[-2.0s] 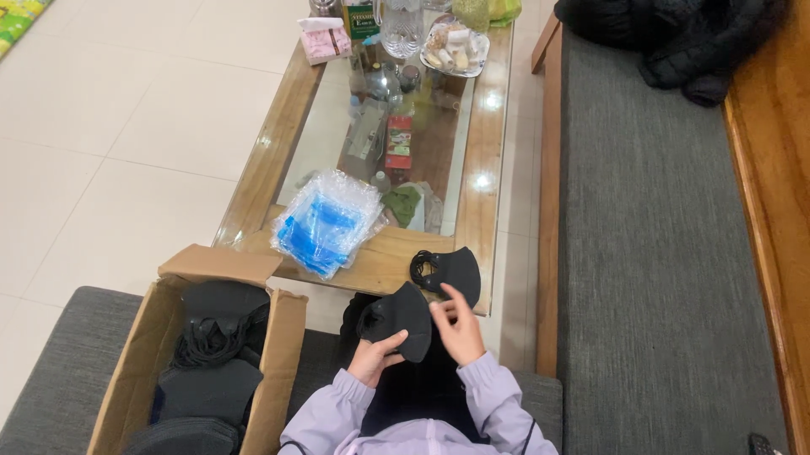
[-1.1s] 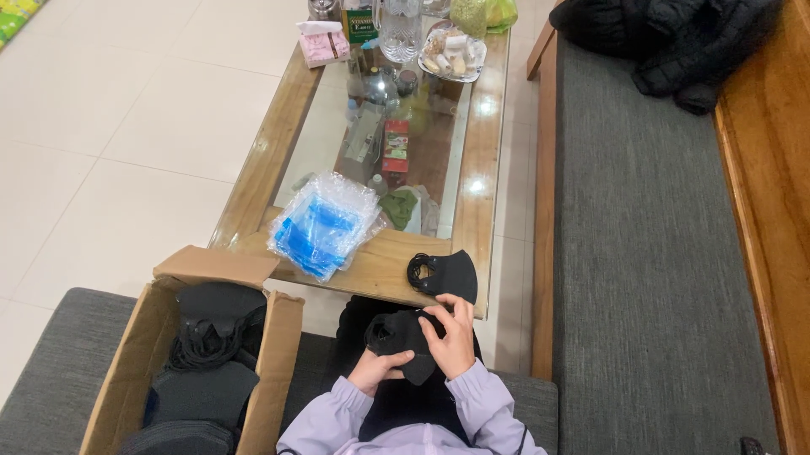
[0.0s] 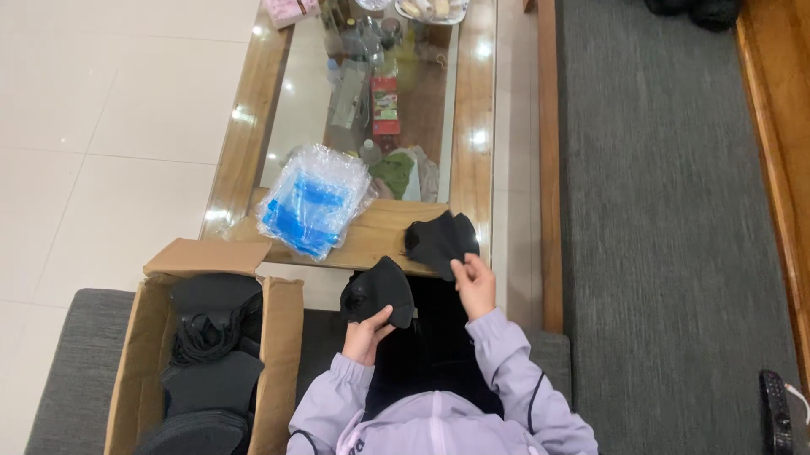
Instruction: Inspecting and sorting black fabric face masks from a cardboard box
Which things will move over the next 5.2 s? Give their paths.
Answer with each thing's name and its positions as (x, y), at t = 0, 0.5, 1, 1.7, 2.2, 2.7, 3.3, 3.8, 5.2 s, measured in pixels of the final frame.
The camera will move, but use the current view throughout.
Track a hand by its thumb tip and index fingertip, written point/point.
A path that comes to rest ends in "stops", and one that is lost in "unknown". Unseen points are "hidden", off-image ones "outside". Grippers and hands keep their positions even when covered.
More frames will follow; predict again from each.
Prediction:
stack of black face masks: (378, 293) (384, 295) (387, 299) (396, 302) (403, 315) (392, 303) (385, 300) (376, 296) (395, 304)
black fabric face mask: hidden hidden hidden hidden hidden (399, 303) (399, 279) (445, 241) (443, 245)
left hand: (394, 302)/(381, 292) (396, 310)/(387, 296) (398, 313)/(388, 300) (408, 316)/(403, 299) (417, 324)/(410, 305) (405, 313)/(400, 299) (407, 306)/(388, 296) (395, 301)/(373, 303) (405, 315)/(398, 299)
right hand: (454, 262)/(458, 259) (464, 259)/(473, 252) (460, 262)/(467, 247) (414, 299)/(420, 271) (419, 287)/(414, 283) (413, 301)/(414, 283) (422, 284)/(424, 274) (462, 255)/(463, 252) (414, 294)/(414, 273)

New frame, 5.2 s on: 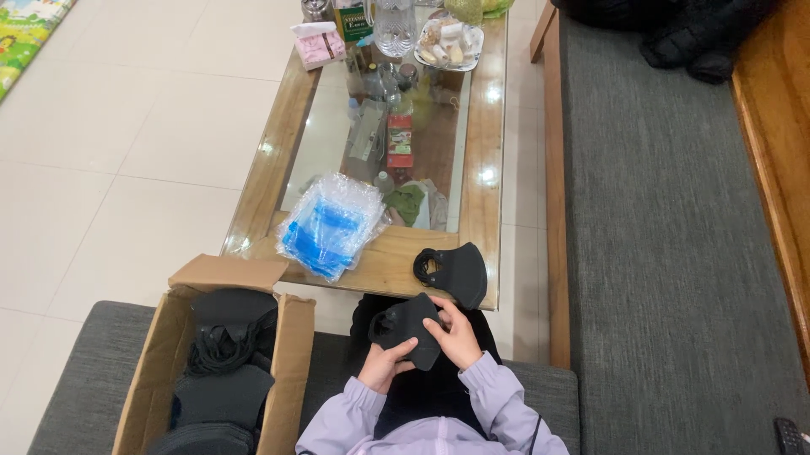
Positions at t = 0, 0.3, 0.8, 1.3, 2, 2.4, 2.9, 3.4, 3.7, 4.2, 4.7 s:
stack of black face masks: (406, 329) (412, 338) (411, 339) (409, 331) (393, 321) (393, 322) (391, 320) (394, 321) (392, 323) (402, 325) (412, 336)
black fabric face mask: hidden hidden hidden hidden (404, 322) (418, 300) (457, 272) stops
left hand: (416, 340)/(410, 324) (422, 349)/(416, 330) (422, 349)/(417, 332) (418, 339)/(413, 323) (405, 326)/(399, 316) (413, 329)/(392, 319) (409, 329)/(386, 320) (406, 335)/(396, 323) (405, 337)/(394, 324) (413, 338)/(407, 326) (424, 348)/(419, 332)
right hand: (425, 319)/(426, 299) (427, 315)/(424, 296) (431, 312)/(429, 309) (428, 314)/(433, 289) (420, 326)/(421, 316) (437, 308)/(437, 306) (470, 290)/(480, 281) (455, 287)/(466, 259) (445, 296)/(442, 270) (446, 294)/(446, 269) (432, 312)/(430, 302)

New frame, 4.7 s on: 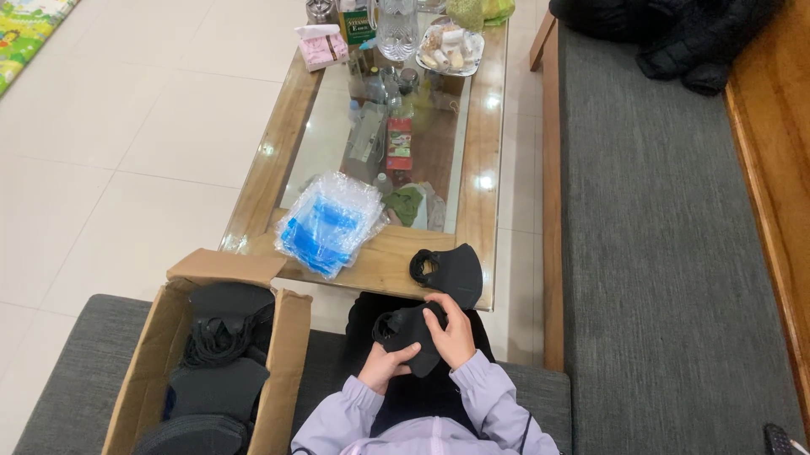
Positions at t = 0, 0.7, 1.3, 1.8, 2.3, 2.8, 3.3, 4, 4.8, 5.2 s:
stack of black face masks: (408, 334) (384, 317) (387, 321) (384, 316) (387, 318) (391, 319) (396, 336) (398, 345) (435, 351) (420, 357)
black fabric face mask: hidden (394, 321) (412, 304) (454, 273) stops
left hand: (419, 346)/(414, 330) (399, 328)/(393, 318) (404, 332)/(391, 323) (400, 329)/(389, 324) (398, 332)/(394, 322) (403, 333)/(401, 325) (403, 352)/(400, 338) (408, 361)/(405, 346) (446, 365)/(444, 354) (428, 367)/(420, 346)
right hand: (428, 310)/(426, 300) (409, 332)/(412, 316) (436, 306)/(435, 295) (470, 290)/(478, 282) (458, 291)/(470, 265) (457, 293)/(459, 269) (455, 293)/(459, 268) (452, 294)/(457, 269) (455, 337)/(457, 320) (436, 337)/(436, 327)

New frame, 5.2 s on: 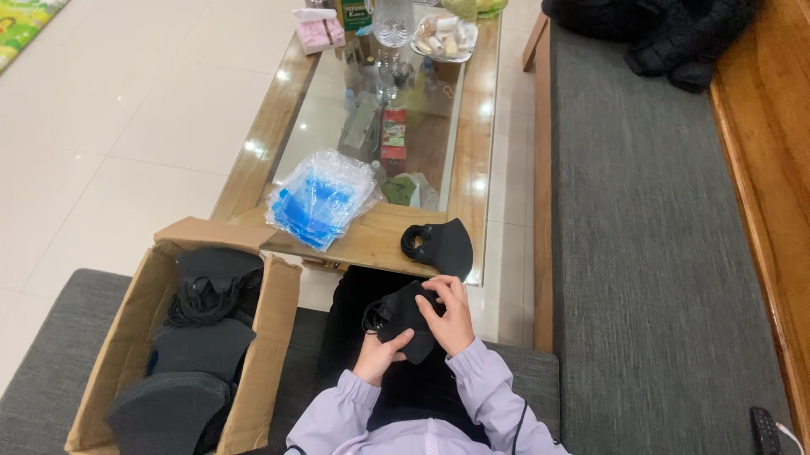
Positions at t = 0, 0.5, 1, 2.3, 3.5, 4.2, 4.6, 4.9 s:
stack of black face masks: (404, 320) (387, 296) (383, 298) (379, 298) (378, 306) stops
black fabric face mask: hidden (395, 299) (444, 242) stops
left hand: (412, 332)/(405, 313) (406, 309)/(395, 303) (398, 308)/(387, 298) (386, 309)/(380, 295) (391, 314)/(386, 301) stops
right hand: (420, 298)/(420, 288) (413, 309)/(411, 304) (458, 261)/(461, 256) (463, 261)/(469, 244) (397, 287)/(394, 270) (394, 282)/(394, 282) (395, 279)/(393, 278) (390, 283)/(391, 276)

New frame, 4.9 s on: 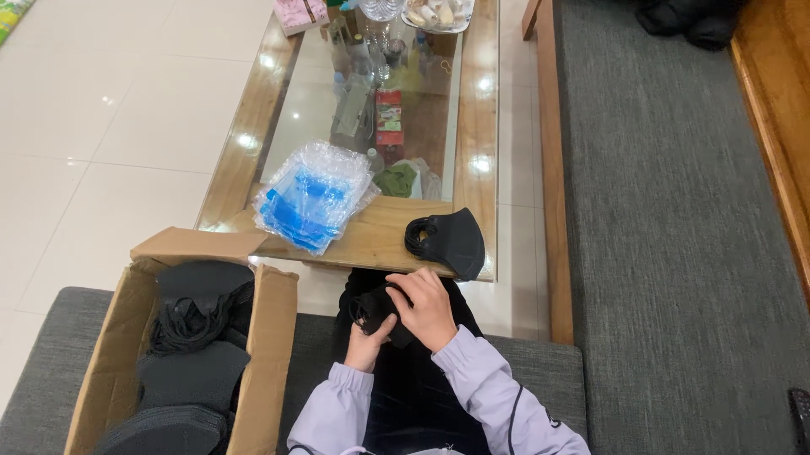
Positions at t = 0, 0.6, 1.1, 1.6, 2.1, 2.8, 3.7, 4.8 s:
stack of black face masks: (380, 313) (372, 302) (374, 300) (374, 300) (381, 296) (388, 300) (386, 309) (377, 301)
black fabric face mask: (390, 311) (382, 296) (451, 235) (450, 239) stops
left hand: (395, 316)/(390, 308) (384, 313)/(377, 296) (388, 309)/(372, 292) (387, 309)/(373, 293) (388, 310)/(385, 293) (394, 310)/(388, 292) (397, 317)/(395, 300) (389, 311)/(382, 294)
right hand: (389, 287)/(389, 279) (410, 291)/(404, 287) (466, 255)/(466, 257) (469, 258)/(482, 251) (465, 257)/(475, 242) (411, 303)/(418, 271) (405, 300)/(406, 273) (400, 308)/(397, 300)

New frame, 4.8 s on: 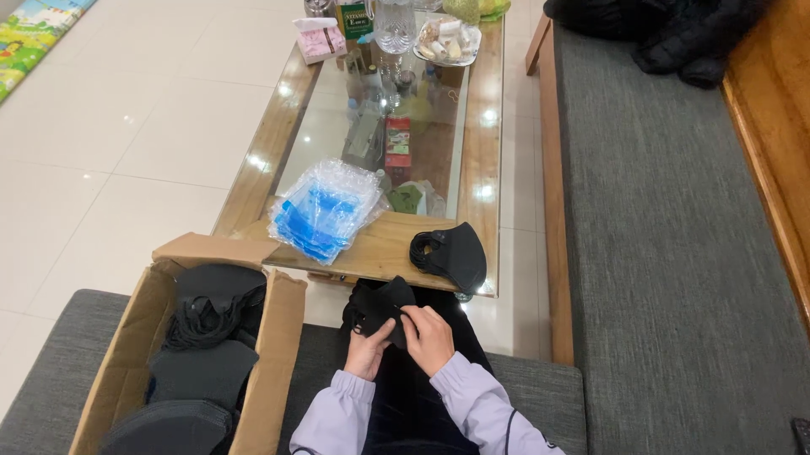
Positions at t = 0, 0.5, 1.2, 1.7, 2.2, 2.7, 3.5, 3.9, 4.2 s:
black fabric face mask: (390, 310) (452, 245) (452, 252) stops
black fabric face mask: hidden hidden hidden hidden hidden hidden (380, 309) (380, 315) (408, 280)
right hand: (403, 317)/(401, 309) (460, 268)/(463, 261) (453, 269)/(468, 239) (437, 277)/(437, 253) (400, 310)/(407, 281) (406, 307)/(408, 280) (395, 315)/(394, 308) (403, 315)/(396, 311) (432, 287)/(435, 280)

